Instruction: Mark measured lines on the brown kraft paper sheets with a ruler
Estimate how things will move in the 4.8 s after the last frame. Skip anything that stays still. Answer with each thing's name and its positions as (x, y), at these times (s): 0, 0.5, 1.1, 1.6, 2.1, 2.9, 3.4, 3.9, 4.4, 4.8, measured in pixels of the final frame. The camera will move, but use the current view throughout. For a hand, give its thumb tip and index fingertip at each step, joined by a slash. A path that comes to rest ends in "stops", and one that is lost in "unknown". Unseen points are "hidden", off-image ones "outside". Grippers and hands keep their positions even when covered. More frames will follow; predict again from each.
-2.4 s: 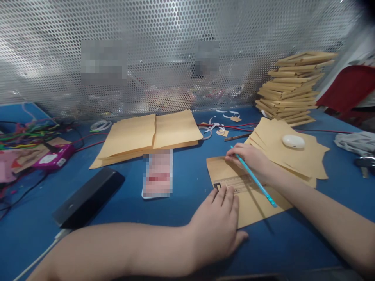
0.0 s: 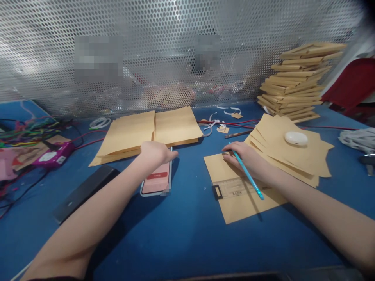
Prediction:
turquoise pen: (247, 174) (247, 174) (247, 174) (248, 174) (261, 177) (256, 169) (261, 165) (261, 157) (256, 154) (253, 155)
right hand: (225, 155)/(222, 154) (226, 155)/(222, 154) (225, 155)/(223, 154) (225, 156)/(223, 153) (226, 151)/(224, 151) (217, 165)/(219, 165) (214, 163)/(223, 166) (211, 165)/(225, 169) (215, 172)/(224, 175) (215, 172)/(223, 174)

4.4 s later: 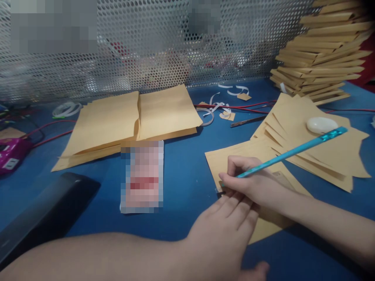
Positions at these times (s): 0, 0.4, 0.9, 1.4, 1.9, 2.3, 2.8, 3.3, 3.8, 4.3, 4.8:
turquoise pen: (285, 156) (284, 158) (282, 157) (284, 158) (288, 153) (286, 153) (287, 152) (296, 148) (283, 149) (282, 150) (283, 144)
left hand: (278, 267)/(260, 205) (278, 269)/(260, 206) (276, 270)/(259, 208) (274, 268)/(259, 207) (277, 271)/(259, 207) (277, 270)/(260, 206) (276, 271)/(260, 208) (270, 267)/(261, 204) stops
right hand: (221, 178)/(235, 183) (223, 179)/(235, 185) (219, 180)/(235, 184) (221, 180)/(235, 184) (226, 177)/(237, 182) (227, 179)/(237, 183) (228, 178)/(237, 183) (232, 171)/(246, 175) (233, 174)/(245, 178) (233, 175)/(245, 177) (237, 171)/(251, 174)

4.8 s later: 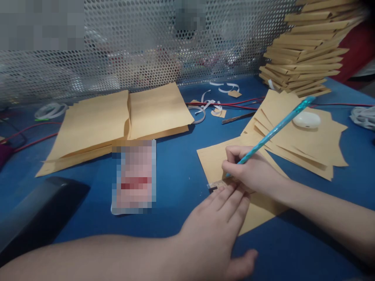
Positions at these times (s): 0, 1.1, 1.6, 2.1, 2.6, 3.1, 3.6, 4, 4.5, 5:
turquoise pen: (268, 138) (260, 139) (359, 154) outside (328, 174) (286, 175) (286, 174) (298, 168) stops
clear plastic ruler: hidden (244, 182) (248, 183) (269, 211) (261, 217) (261, 214) stops
right hand: (228, 166)/(241, 168) (226, 168)/(238, 169) (249, 146)/(275, 164) (253, 157)/(284, 174) (247, 191)/(273, 199) (234, 202)/(256, 201) (235, 198)/(258, 202) (243, 183)/(268, 190) (243, 186)/(269, 194) (244, 187)/(270, 195)

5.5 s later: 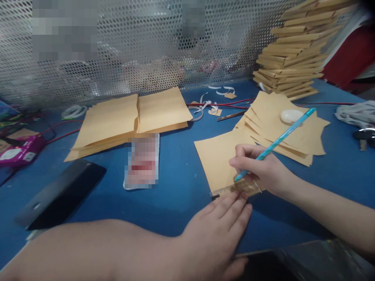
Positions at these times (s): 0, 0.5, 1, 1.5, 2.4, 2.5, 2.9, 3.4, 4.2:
turquoise pen: (274, 145) (280, 159) (264, 159) (263, 159) (262, 160) (262, 160) (268, 157) (265, 156) (265, 151)
right hand: (228, 161)/(248, 167) (215, 176)/(230, 182) (213, 183)/(225, 185) (214, 182)/(225, 185) (214, 183)/(226, 185) (214, 184)/(226, 186) (219, 181)/(229, 184) (220, 182)/(229, 183) (224, 177)/(234, 178)

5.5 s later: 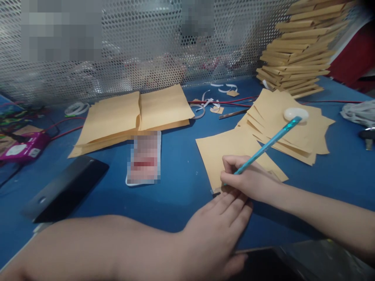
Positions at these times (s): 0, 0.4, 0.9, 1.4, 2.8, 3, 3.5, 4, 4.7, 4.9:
turquoise pen: (263, 150) (261, 147) (261, 147) (260, 147) (286, 184) (299, 181) (253, 148) (239, 148) stops
clear plastic ruler: (246, 187) (246, 187) (246, 187) hidden (203, 166) (202, 170) (199, 169) stops
right hand: (225, 178)/(233, 177) (229, 173)/(239, 174) (228, 173)/(238, 173) (228, 174)/(237, 175) (221, 170)/(224, 181) (224, 158)/(218, 169) (218, 141)/(217, 143) (218, 142)/(214, 145) (216, 144)/(213, 147) (216, 145)/(212, 147)

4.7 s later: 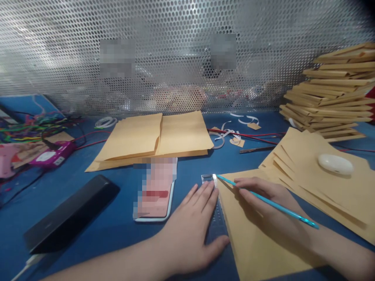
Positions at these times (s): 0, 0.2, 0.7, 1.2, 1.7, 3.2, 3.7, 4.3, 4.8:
turquoise pen: (267, 201) (267, 202) (266, 203) (266, 203) (266, 203) (297, 214) (294, 214) (294, 214) (302, 228)
clear plastic ruler: (217, 215) (217, 215) (218, 214) (218, 215) hidden (223, 236) (224, 238) (225, 241) hidden
right hand: (241, 189)/(235, 190) (240, 191)/(235, 190) (240, 191)/(235, 190) (242, 192)/(235, 191) (241, 193)/(235, 192) (251, 212)/(253, 214) (252, 212)/(251, 214) (251, 211)/(251, 215) (265, 243)/(264, 245)

